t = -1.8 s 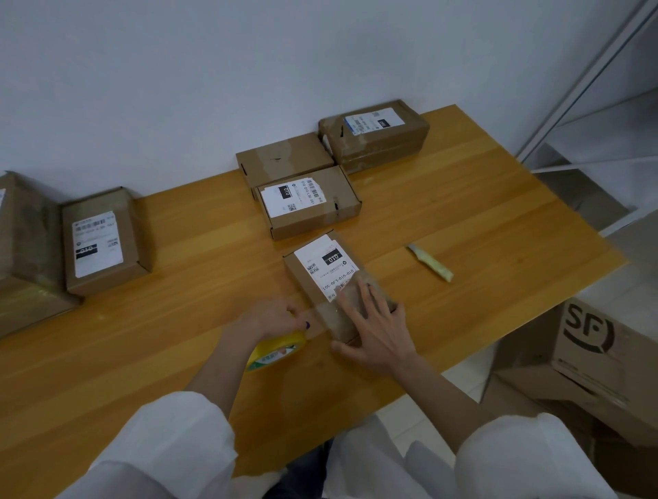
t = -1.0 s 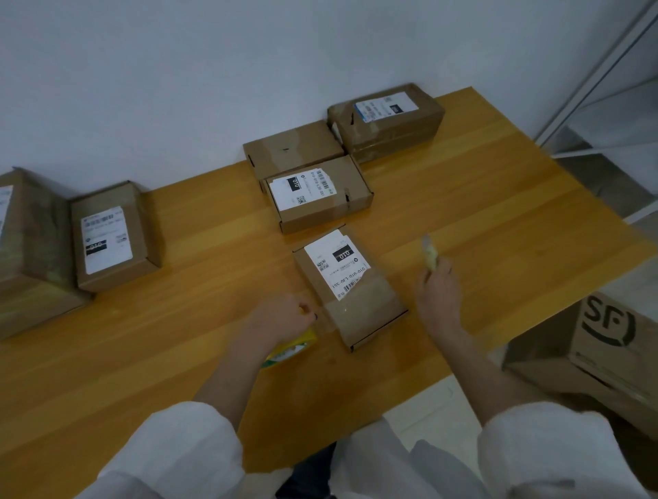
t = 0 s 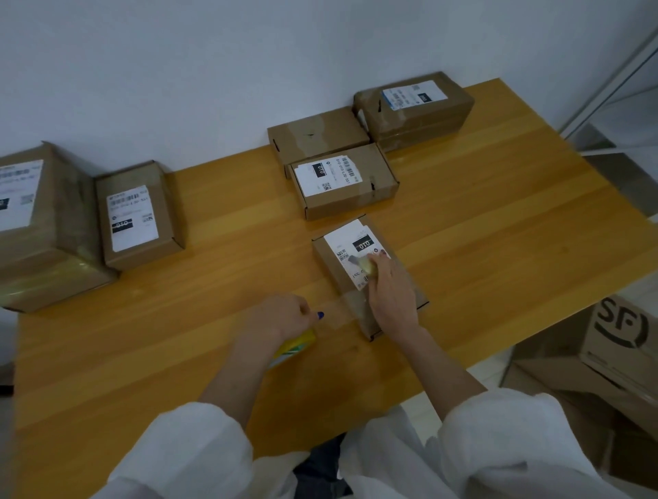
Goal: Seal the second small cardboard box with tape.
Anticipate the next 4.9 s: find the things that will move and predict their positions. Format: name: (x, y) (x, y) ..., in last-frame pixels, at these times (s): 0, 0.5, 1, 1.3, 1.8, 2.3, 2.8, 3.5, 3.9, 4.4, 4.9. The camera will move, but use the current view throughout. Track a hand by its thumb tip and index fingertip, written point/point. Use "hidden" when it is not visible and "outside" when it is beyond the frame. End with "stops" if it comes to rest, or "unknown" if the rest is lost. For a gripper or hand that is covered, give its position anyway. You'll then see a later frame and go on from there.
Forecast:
yellowish roll of packing tape: (289, 345) (288, 345) (283, 344) (285, 344) (284, 344) (284, 348) (274, 354) (275, 354) (275, 355) (252, 367) (245, 365)
pale yellow utility knife: (365, 265) (360, 312) (341, 329) (360, 343) (355, 273) (347, 279) (352, 278) (350, 274) (345, 273) (311, 316) (361, 296)
left hand: (316, 308)/(308, 310) (310, 306)/(309, 313) (312, 306)/(313, 316) (314, 306)/(315, 316) (315, 311)/(313, 311) (311, 313)/(313, 313) (305, 318)/(304, 320) (302, 317)/(303, 320) (305, 317)/(304, 317) (274, 314)/(282, 315) (248, 317)/(258, 301)
right hand: (370, 270)/(371, 258) (359, 318)/(365, 311) (352, 330)/(354, 333) (354, 343)/(356, 336) (342, 299)/(359, 290) (340, 303)/(354, 304) (346, 293)/(360, 287) (351, 310)/(363, 297) (334, 301)/(334, 273) (290, 321)/(293, 308) (275, 328)/(283, 316)

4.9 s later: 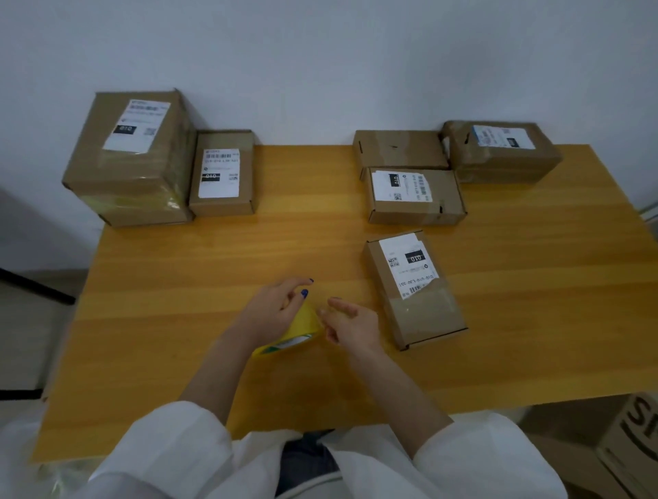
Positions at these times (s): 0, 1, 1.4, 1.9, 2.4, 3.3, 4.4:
small cardboard box with torn label: (414, 289) (414, 289) (411, 289) (371, 291) (366, 290) (379, 283) (417, 297)
yellowish roll of packing tape: (290, 329) (268, 301) (267, 306) stops
pale yellow utility knife: (409, 304) (482, 302) (487, 318) stops
left hand: (304, 288)/(314, 278) (302, 302)/(279, 317) (299, 312)/(278, 301) (371, 318)/(354, 291) (357, 323)/(345, 307) (360, 304)/(347, 259) (373, 327)/(379, 273)
right hand: (321, 307)/(329, 299) (487, 309)/(490, 314) (427, 302)/(438, 295) (387, 284)/(403, 274) (377, 282)/(388, 270) (389, 287)/(390, 290) (442, 265)/(442, 286)

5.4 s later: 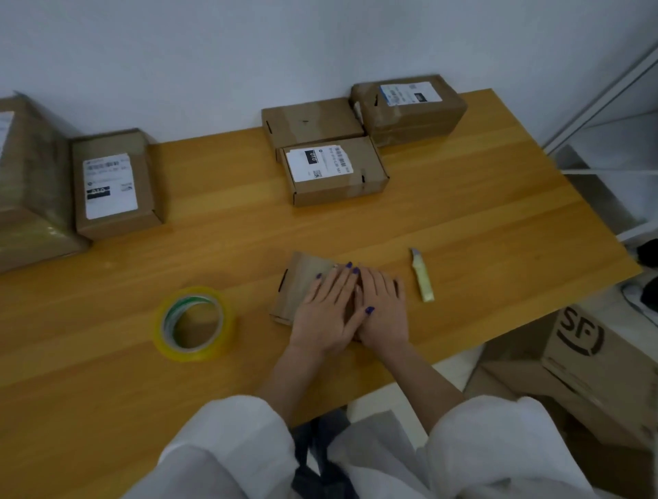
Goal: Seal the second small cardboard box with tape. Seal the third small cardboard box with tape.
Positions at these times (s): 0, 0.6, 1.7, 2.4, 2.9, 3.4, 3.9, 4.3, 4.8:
small cardboard box with torn label: (327, 298) (342, 296) (340, 276) (336, 234) (249, 148) (124, 248) (60, 312) (60, 311) (37, 319)
left hand: (367, 306)/(355, 267) (354, 301)/(338, 261) (329, 267)/(323, 253) (322, 280)/(326, 202) (260, 200)/(227, 136) (26, 262)/(26, 253) outside outside outside
right hand: (357, 290)/(362, 277) (359, 287)/(361, 275) (378, 248)/(374, 266) (382, 175)/(393, 197) (306, 25)/(265, 51) (93, 229)/(123, 208) (10, 321)/(51, 299) (25, 343)/(42, 314) (38, 296)/(82, 264)

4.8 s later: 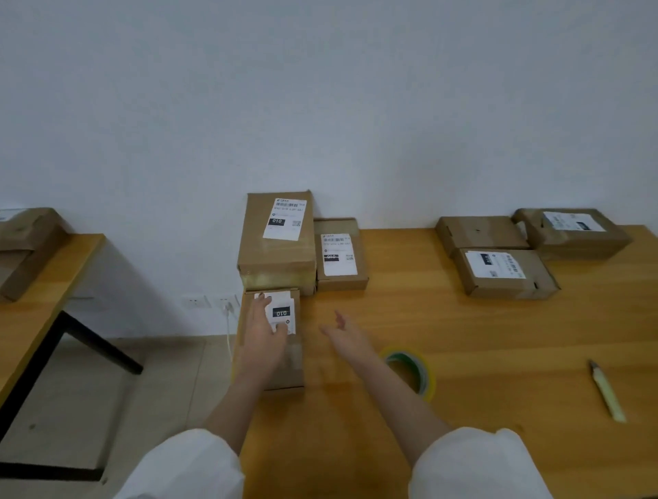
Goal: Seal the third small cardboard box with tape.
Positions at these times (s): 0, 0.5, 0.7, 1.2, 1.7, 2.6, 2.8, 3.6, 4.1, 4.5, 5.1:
small cardboard box with white label: (506, 273) (506, 273) (506, 273) (506, 273) (514, 283) (516, 366) (522, 386) (518, 378) (514, 383) stops
yellowish roll of packing tape: (407, 374) (407, 374) (407, 374) (407, 374) (407, 374) (407, 374) (407, 374) (401, 375) (420, 369) (490, 348) (520, 357)
left hand: (279, 322)/(270, 297) (419, 311)/(407, 292) (476, 318)/(460, 301) (506, 297)/(486, 280) (498, 297)/(478, 274) (518, 364)/(494, 358) (517, 366)/(494, 356) (447, 406)/(411, 383) (440, 385)/(434, 375) (503, 375)/(497, 367) (530, 387)/(528, 373)
right hand: (320, 323)/(335, 306) (478, 323)/(472, 313) (541, 329)/(531, 321) (585, 295)/(583, 288) (575, 293)/(567, 290) (587, 400)/(588, 383) (589, 400)/(588, 399) (565, 396)/(566, 396) (538, 362)/(527, 345) (542, 342)/(523, 326) (549, 352)/(548, 355)

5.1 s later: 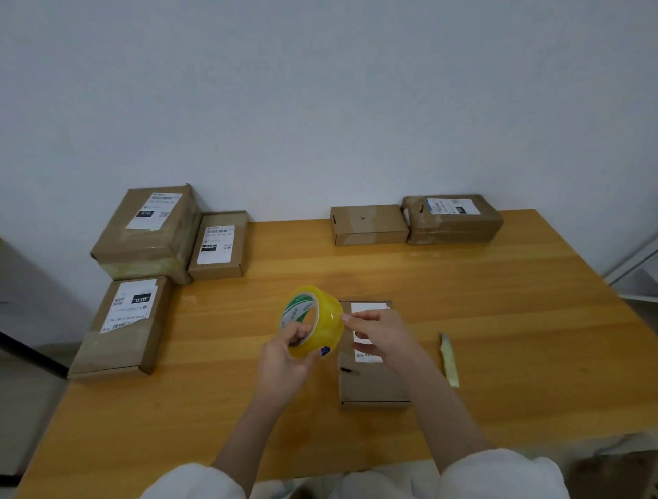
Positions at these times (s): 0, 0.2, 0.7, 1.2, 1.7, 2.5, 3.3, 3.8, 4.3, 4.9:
yellowish roll of packing tape: (311, 322) (314, 323) (334, 344) (309, 338) (282, 350) (273, 369) (292, 368) (292, 368) (294, 367) (299, 365)
left hand: (322, 350)/(317, 336) (326, 352)/(321, 337) (340, 344)/(333, 338) (312, 337)/(313, 326) (272, 322)/(279, 325) (301, 344)/(279, 353) (317, 349)/(303, 343) (319, 347)/(305, 341) (318, 346)/(304, 341) (319, 348)/(299, 344)
right hand: (339, 316)/(342, 319) (341, 319)/(344, 325) (355, 307)/(355, 312) (321, 301)/(338, 295) (309, 299)/(334, 288) (363, 342)/(381, 356) (364, 360)/(376, 367) (362, 362)/(373, 369) (370, 364)/(380, 369) (346, 321)/(369, 313)

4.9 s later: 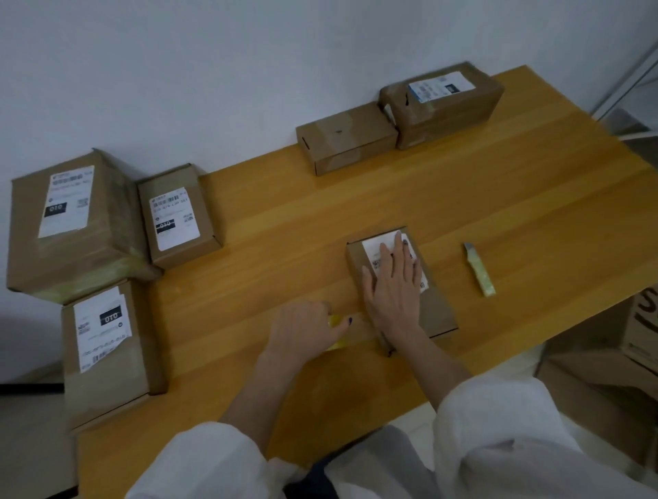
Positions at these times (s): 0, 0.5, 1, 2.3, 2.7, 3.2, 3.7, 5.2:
small cardboard box with white label: (401, 288) (396, 289) (391, 288) (420, 275) (415, 270) (412, 267) (412, 269) (414, 252)
yellowish roll of packing tape: (331, 332) (327, 337) (328, 337) (398, 312) (407, 309) (393, 321) (349, 353) (271, 332)
left hand: (349, 309)/(322, 309) (345, 306)/(324, 301) (344, 307)/(325, 301) (421, 279)/(412, 273) (418, 282)/(402, 280) (402, 319)/(396, 328) (382, 317)/(340, 335) (295, 299)/(273, 309)
right hand: (366, 267)/(384, 248) (382, 261)/(387, 256) (360, 281)/(396, 240) (422, 245)/(408, 250) (417, 248)/(437, 246) (408, 257)/(439, 244) (404, 257)/(430, 245) (417, 223)/(437, 214)

